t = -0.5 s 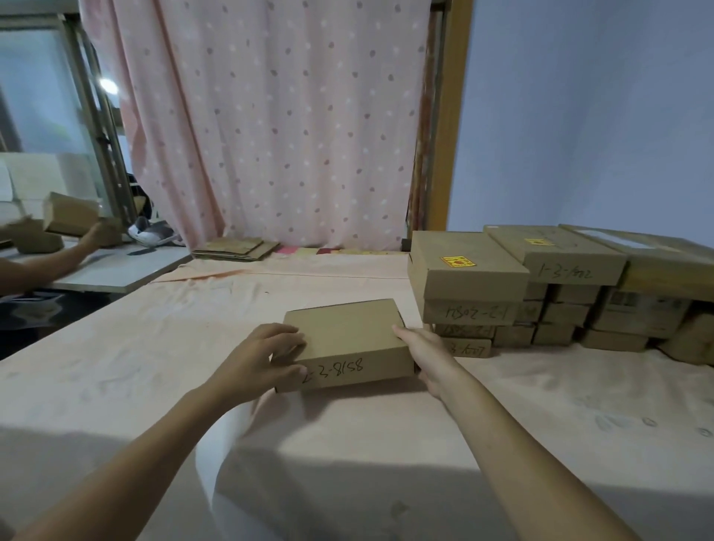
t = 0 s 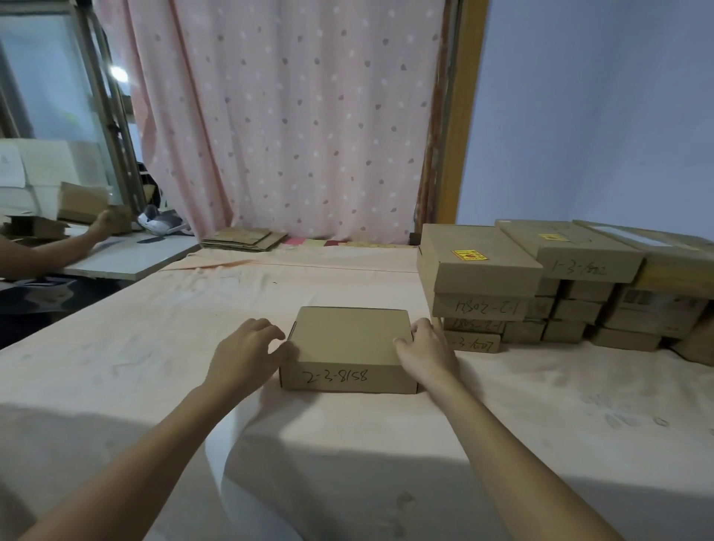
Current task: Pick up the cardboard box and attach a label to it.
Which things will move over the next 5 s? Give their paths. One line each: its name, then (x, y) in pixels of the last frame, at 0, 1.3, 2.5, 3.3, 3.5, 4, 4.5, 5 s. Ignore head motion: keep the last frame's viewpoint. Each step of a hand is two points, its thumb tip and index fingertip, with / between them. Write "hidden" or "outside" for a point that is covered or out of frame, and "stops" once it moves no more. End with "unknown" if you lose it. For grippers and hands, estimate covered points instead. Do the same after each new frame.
roll of yellow labels with white backing strip: hidden (285, 307) (267, 326) (233, 347) (234, 356) (226, 360) stops
yellow fragile label: hidden hidden (277, 317) (328, 310) (341, 313) (371, 336) (371, 348) (374, 352)
left hand: (293, 342)/(284, 341) (278, 325)/(280, 308) (273, 341)/(265, 339) (227, 353)/(225, 363) (238, 358)/(227, 368) (306, 331)/(310, 338) (359, 344)/(364, 350) (346, 344)/(344, 347)
right hand: (401, 338)/(411, 334) (293, 307)/(292, 306) (284, 321)/(281, 320) (343, 300)/(343, 301) (354, 303)/(358, 303) (382, 331)/(381, 332) (375, 357)/(375, 360) (412, 345)/(417, 346)

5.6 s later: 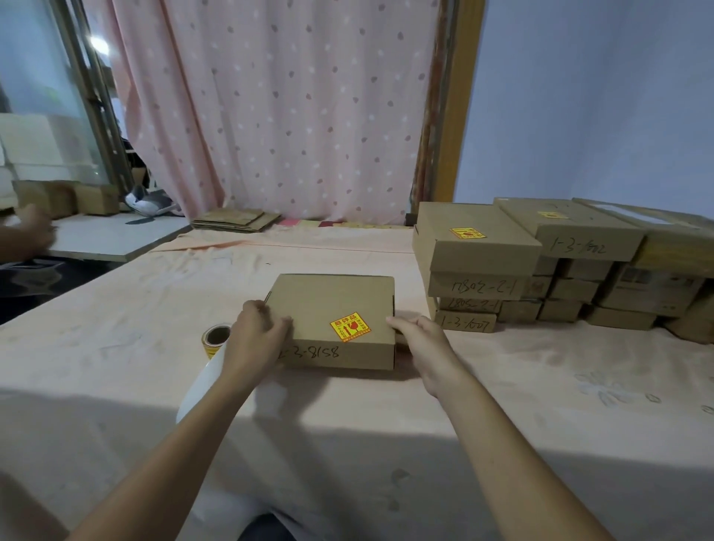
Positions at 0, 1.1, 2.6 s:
flat cardboard box marked 8518-2-2: (330, 320) (432, 185) (501, 197)
yellow fragile label: (349, 326) (403, 206) (458, 190)
left hand: (286, 314)/(262, 305) (362, 182)/(351, 192) (467, 233)/(445, 211)
right hand: (385, 315)/(390, 329) (496, 190)/(494, 210) (527, 242)/(542, 241)

